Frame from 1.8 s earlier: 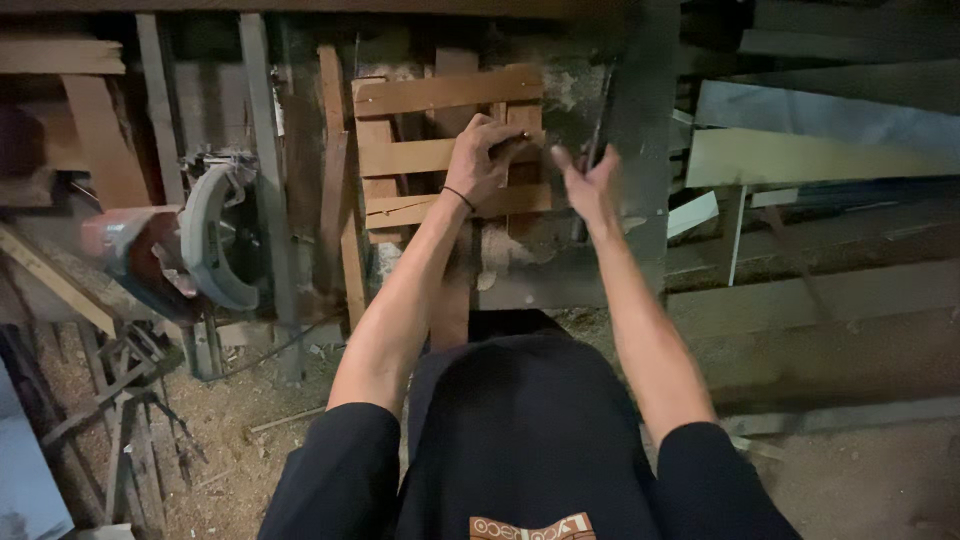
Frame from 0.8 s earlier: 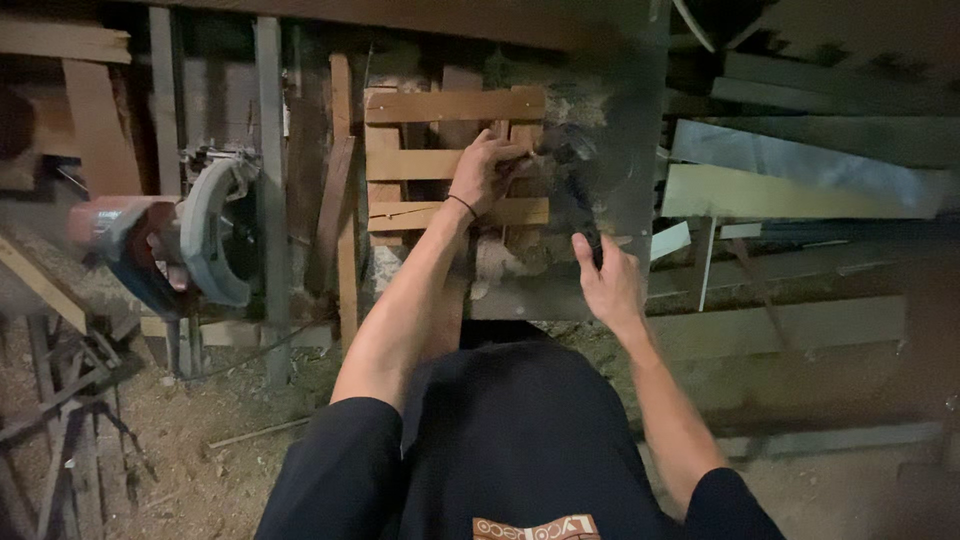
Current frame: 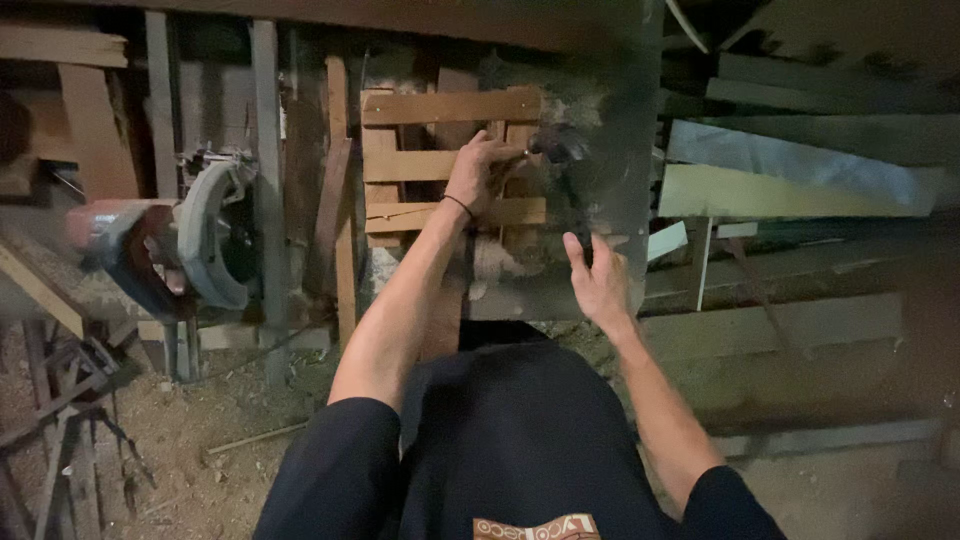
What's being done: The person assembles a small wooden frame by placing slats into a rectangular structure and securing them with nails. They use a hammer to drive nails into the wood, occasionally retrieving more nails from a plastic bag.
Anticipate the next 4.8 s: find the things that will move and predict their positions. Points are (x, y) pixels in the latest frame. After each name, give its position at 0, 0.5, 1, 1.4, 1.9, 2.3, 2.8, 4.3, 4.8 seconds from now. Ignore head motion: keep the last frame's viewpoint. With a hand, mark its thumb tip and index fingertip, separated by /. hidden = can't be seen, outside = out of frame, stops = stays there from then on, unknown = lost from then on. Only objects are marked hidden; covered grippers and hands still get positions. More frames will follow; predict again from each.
black claw hammer: (573, 195) (592, 191) (601, 189) (595, 192) (573, 184) (571, 203) (599, 190) (565, 193) (597, 173)
left hand: (511, 166)/(518, 151) (509, 161)/(519, 149) (511, 164)/(518, 154) (513, 167)/(517, 159) (519, 152)/(518, 151) (517, 151)/(525, 157) (523, 171)/(523, 162) (479, 187)/(480, 146) (478, 186)/(478, 143)
right hand: (572, 237)/(579, 249) (579, 238)/(588, 254) (581, 241)/(591, 245) (577, 245)/(577, 258) (570, 215)/(581, 231) (567, 230)/(580, 248) (578, 229)/(583, 249) (564, 213)/(577, 234) (578, 206)/(586, 235)

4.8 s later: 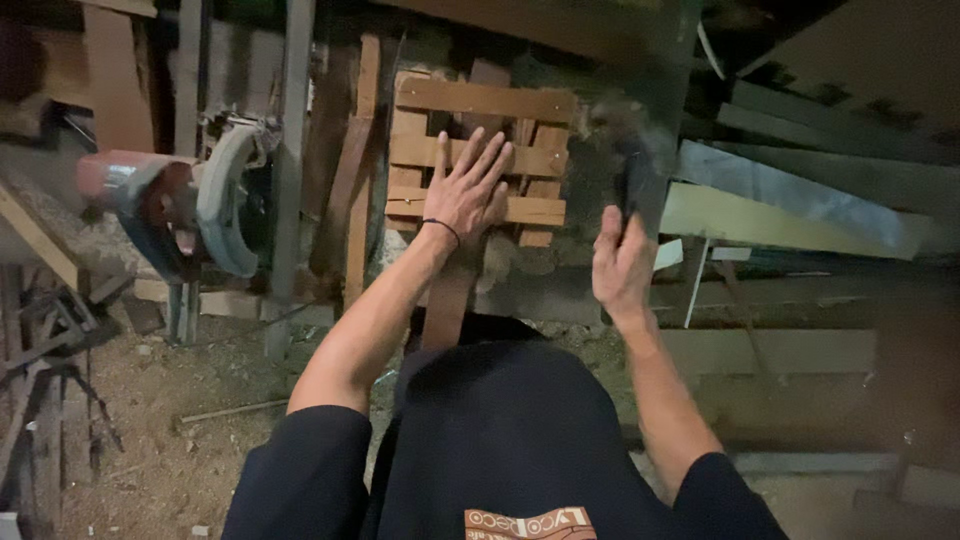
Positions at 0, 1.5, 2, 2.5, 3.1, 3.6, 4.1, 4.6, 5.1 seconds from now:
black claw hammer: (626, 183) (643, 177) (650, 176) (580, 201) (673, 162) (578, 194) (600, 171) (683, 158) (598, 193)
right hand: (605, 213)/(606, 242) (608, 228)/(610, 249) (622, 225)/(623, 222) (584, 223)/(591, 251) (625, 210)/(622, 235) (589, 213)/(589, 241) (582, 209)/(592, 229) (631, 212)/(625, 243) (590, 217)/(597, 246)

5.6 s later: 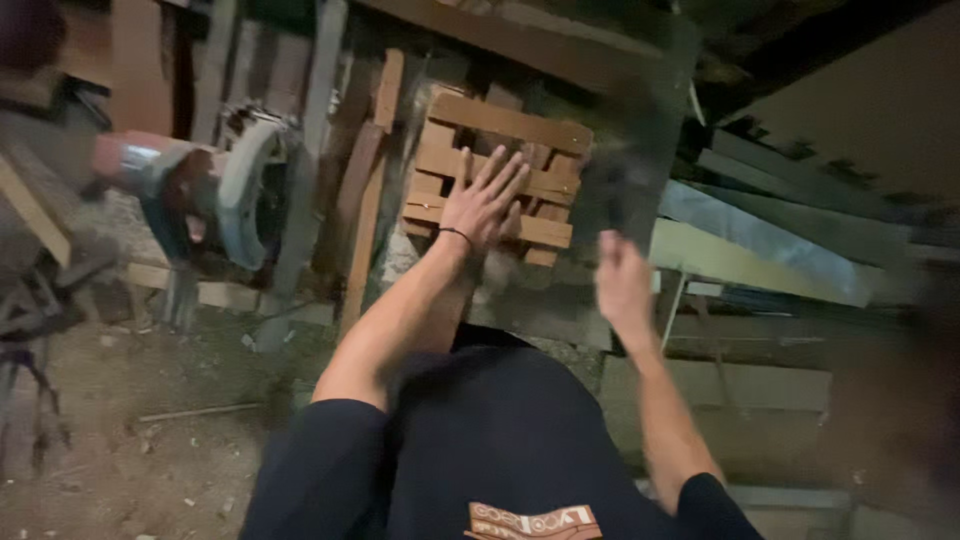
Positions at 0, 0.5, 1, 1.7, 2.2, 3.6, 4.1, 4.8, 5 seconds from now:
black claw hammer: (617, 204) (674, 201) (618, 220) (603, 224) (589, 229) (597, 215) (668, 214) (630, 218) (576, 228)
left hand: (515, 202)/(524, 163) (513, 201)/(522, 161) (516, 210)/(523, 163) (513, 200)/(516, 159) (490, 209)/(485, 151) (490, 201)/(495, 146) stops
right hand: (605, 234)/(610, 262) (639, 239)/(627, 263) (599, 240)/(599, 264) (590, 246)/(600, 270) (578, 264)/(583, 255) (587, 241)/(591, 270) (623, 246)/(603, 266) (610, 244)/(609, 274) (575, 246)/(578, 266)

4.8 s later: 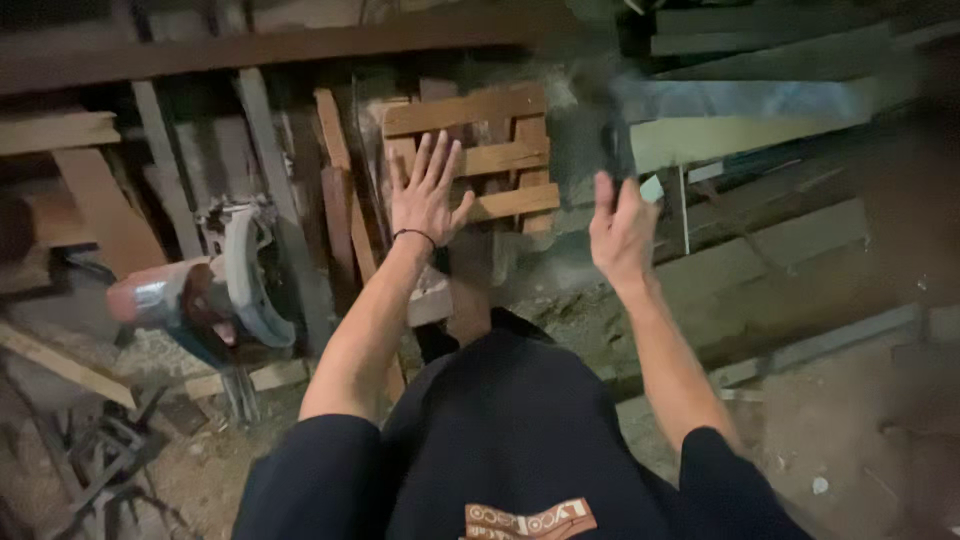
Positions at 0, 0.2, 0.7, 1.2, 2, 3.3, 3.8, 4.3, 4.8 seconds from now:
black claw hammer: (618, 150) (569, 181) (591, 167) (583, 186) (674, 132) (688, 185) (569, 195) (574, 203) (617, 164)
right hand: (607, 183)/(619, 213) (573, 199)/(586, 217) (583, 202)/(593, 192) (577, 212)/(592, 213) (636, 180)/(637, 196) (626, 213)/(624, 222) (569, 226)/(576, 241) (575, 225)/(584, 228) (607, 201)/(609, 213)

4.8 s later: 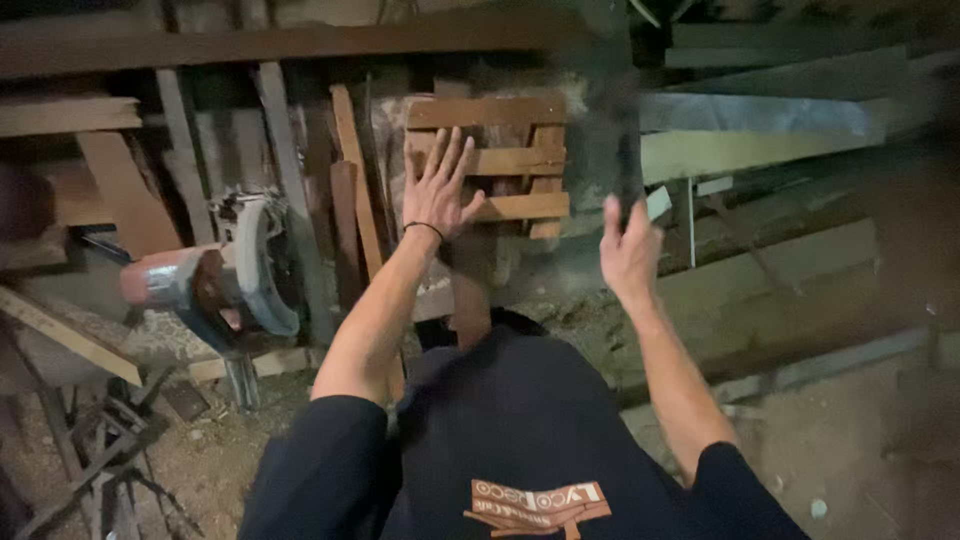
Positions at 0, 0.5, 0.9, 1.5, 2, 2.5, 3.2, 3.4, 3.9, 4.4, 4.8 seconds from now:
black claw hammer: (627, 168) (640, 166) (628, 171) (597, 212) (570, 215) (597, 203) (679, 171) (578, 212) (556, 195) (522, 175) (595, 178)
slatted wooden frame: (486, 160) (486, 160) (486, 160) (486, 160) (486, 160) (486, 160) (486, 160) (486, 160) (486, 160) (493, 180) (500, 180)
left hand: (484, 191)/(468, 134) (486, 192)/(469, 135) (487, 193)/(470, 136) (487, 194)/(472, 136) (488, 190)/(468, 132) (483, 190)/(469, 132) (481, 194)/(467, 135) (479, 194)/(464, 136) (399, 193)/(385, 167) (430, 253)/(413, 235) (428, 263)/(405, 236)
right hand: (615, 204)/(616, 216) (618, 211)/(616, 217) (608, 219)/(618, 236) (594, 232)/(598, 250) (567, 247)/(580, 256) (595, 237)/(605, 253) (628, 213)/(623, 235) (580, 243)/(589, 251) (555, 237)/(570, 247) (521, 237)/(541, 217) (580, 226)/(605, 220)

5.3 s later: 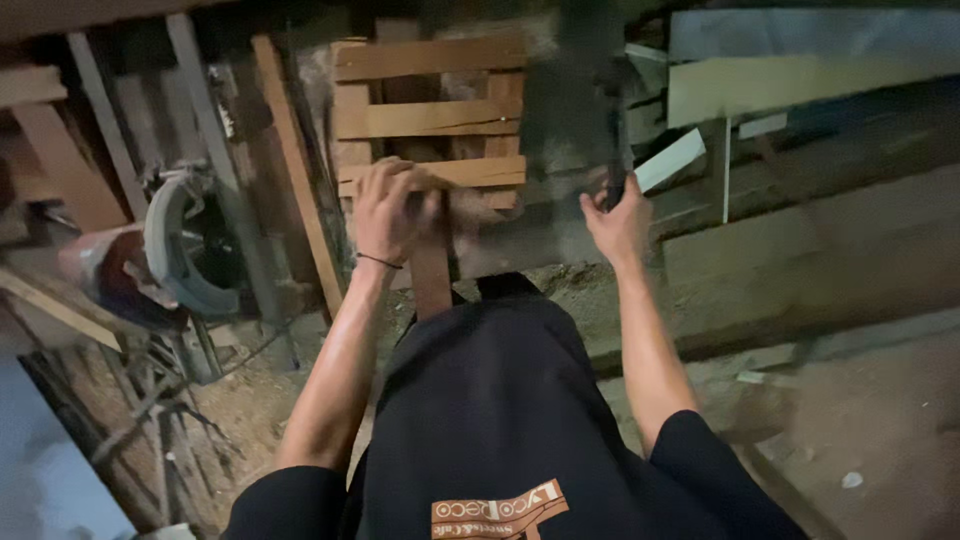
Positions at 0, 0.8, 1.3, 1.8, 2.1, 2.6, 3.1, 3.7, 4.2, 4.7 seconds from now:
black claw hammer: (615, 143) (635, 140) (632, 141) (631, 116) (603, 114) (524, 96) (426, 165) (256, 286) (215, 297) (140, 236)
slatted wooden frame: (429, 120) (423, 68) (436, 31) (455, 91) (460, 102) (482, 84) stops
left hand: (433, 194)/(422, 166) (416, 140)/(414, 111) (441, 80)/(435, 49) (466, 157)/(467, 125) (481, 176)/(474, 131) (425, 218)/(391, 194) (376, 282)/(368, 272) (257, 406)/(255, 401) (175, 372)/(171, 366) (90, 305)/(92, 296)
right hand: (585, 197)/(605, 192) (594, 191)/(614, 187) (590, 186)/(611, 189) (590, 172)/(610, 175) (575, 161)/(596, 161) (528, 156)/(546, 151) (454, 224)/(472, 209) (288, 332)/(296, 320) (235, 341)/(247, 327) (157, 287)/(174, 269)

